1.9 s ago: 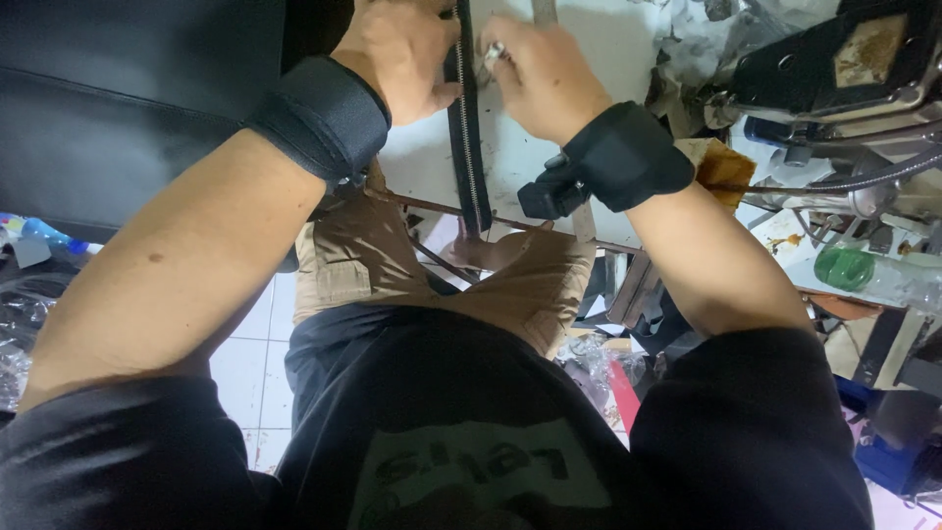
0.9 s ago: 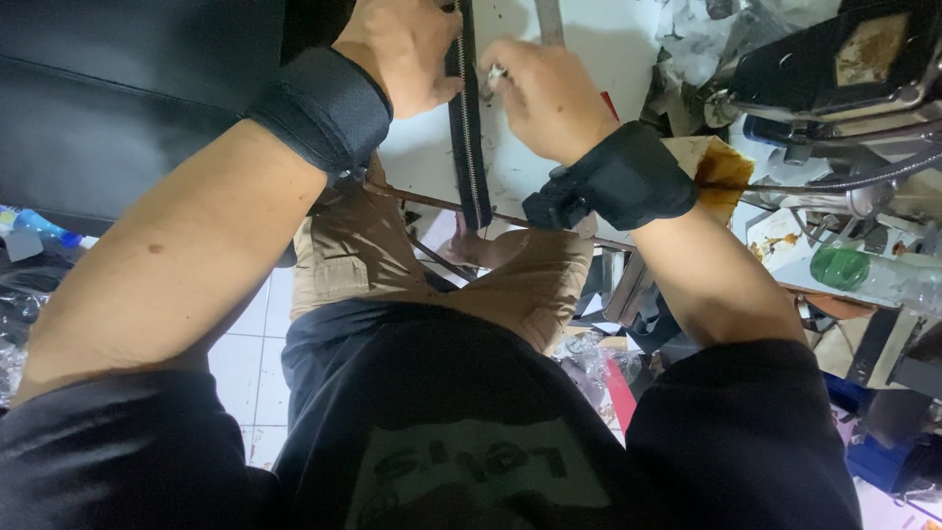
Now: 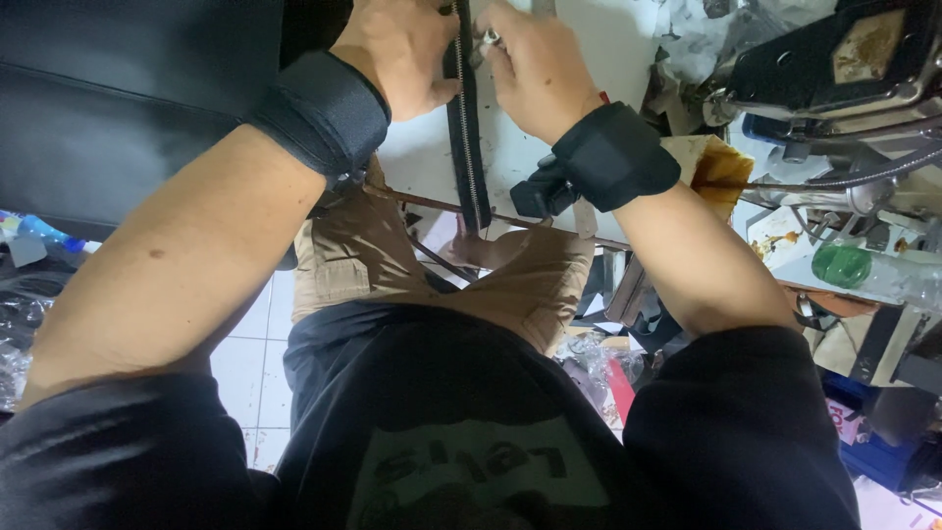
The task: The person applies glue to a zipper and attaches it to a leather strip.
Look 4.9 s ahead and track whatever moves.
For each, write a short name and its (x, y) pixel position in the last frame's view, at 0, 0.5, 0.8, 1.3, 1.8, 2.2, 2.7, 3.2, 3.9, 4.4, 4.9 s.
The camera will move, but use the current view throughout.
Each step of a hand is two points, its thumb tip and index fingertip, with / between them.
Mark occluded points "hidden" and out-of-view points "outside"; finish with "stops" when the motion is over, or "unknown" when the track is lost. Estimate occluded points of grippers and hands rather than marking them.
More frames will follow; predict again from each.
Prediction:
small white glue brush: (487, 41) (485, 52) (486, 81) (707, 155) (725, 170) (727, 184) (654, 163) (505, 35) (494, 34) (497, 53) (491, 93)
left hand: (452, 74)/(437, 35) (454, 72)/(444, 29) (452, 68)/(439, 26) (448, 66)/(434, 11) (456, 118)/(440, 66) (454, 119)/(441, 62) (455, 121)/(450, 55) (457, 124)/(458, 57) (458, 124)/(457, 59) (455, 122)/(455, 57) (455, 119)/(450, 61)
right hand: (489, 45)/(484, 31) (492, 57)/(481, 42) (494, 85)/(483, 72) (701, 168)/(701, 152) (732, 169)/(731, 159) (739, 181)/(731, 167) (669, 166)/(660, 145) (516, 30)/(508, 19) (495, 28)/(493, 20) (498, 58)/(489, 46) (501, 90)/(496, 78)

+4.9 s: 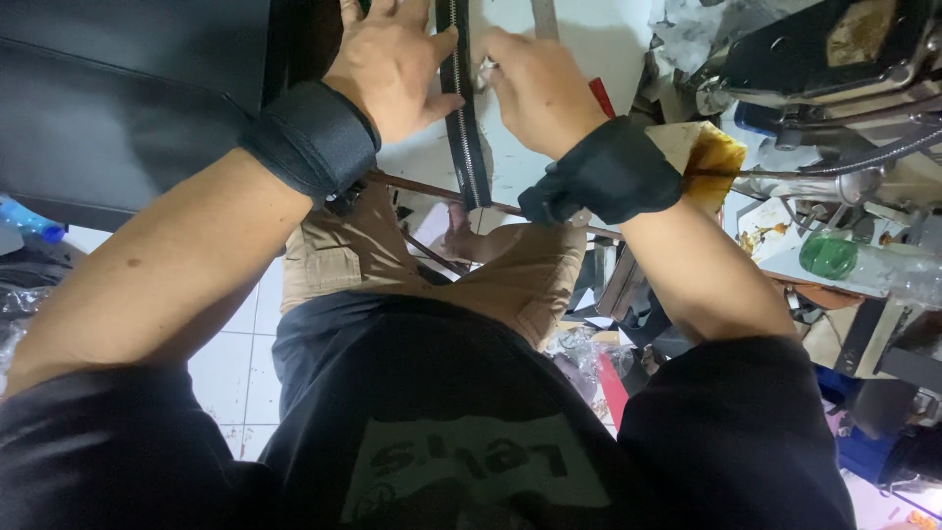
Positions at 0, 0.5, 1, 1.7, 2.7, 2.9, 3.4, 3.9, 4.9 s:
small white glue brush: (484, 68) (493, 46) (479, 80) (489, 38) (487, 109) (606, 132) (717, 145) (721, 153) (478, 47)
left hand: (448, 96)/(443, 35) (448, 107)/(439, 33) (455, 101)/(439, 33) (448, 116)/(439, 34) (453, 115)/(447, 25) (450, 113)/(441, 17) (466, 124)/(452, 36) (463, 134)/(447, 42) (454, 146)/(440, 49)
right hand: (495, 64)/(489, 52) (492, 51)/(487, 37) (486, 79)/(476, 65) (488, 42)/(485, 29) (505, 111)/(498, 101) (608, 138)/(601, 121) (727, 148)/(725, 133) (734, 155)/(728, 140) (487, 39)/(481, 29)

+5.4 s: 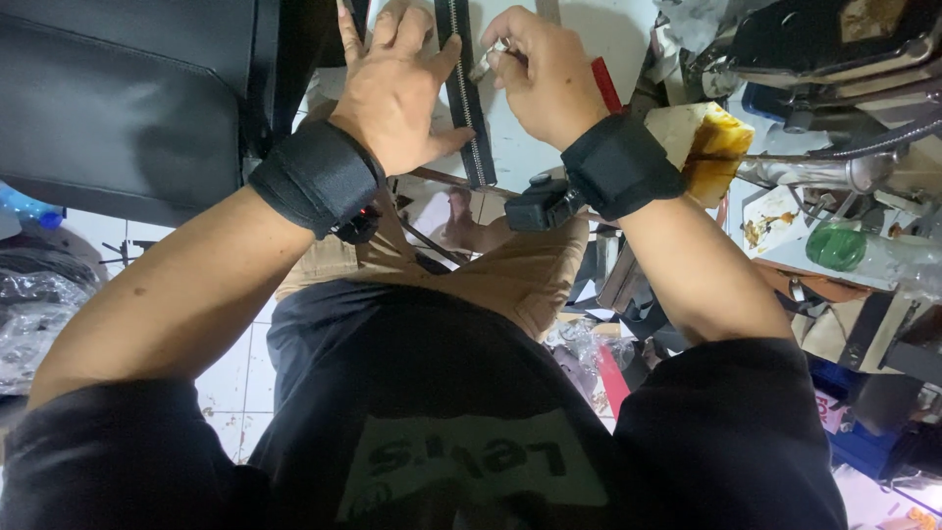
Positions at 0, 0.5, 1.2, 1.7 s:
small white glue brush: (489, 59) (496, 65) (490, 38) (484, 69)

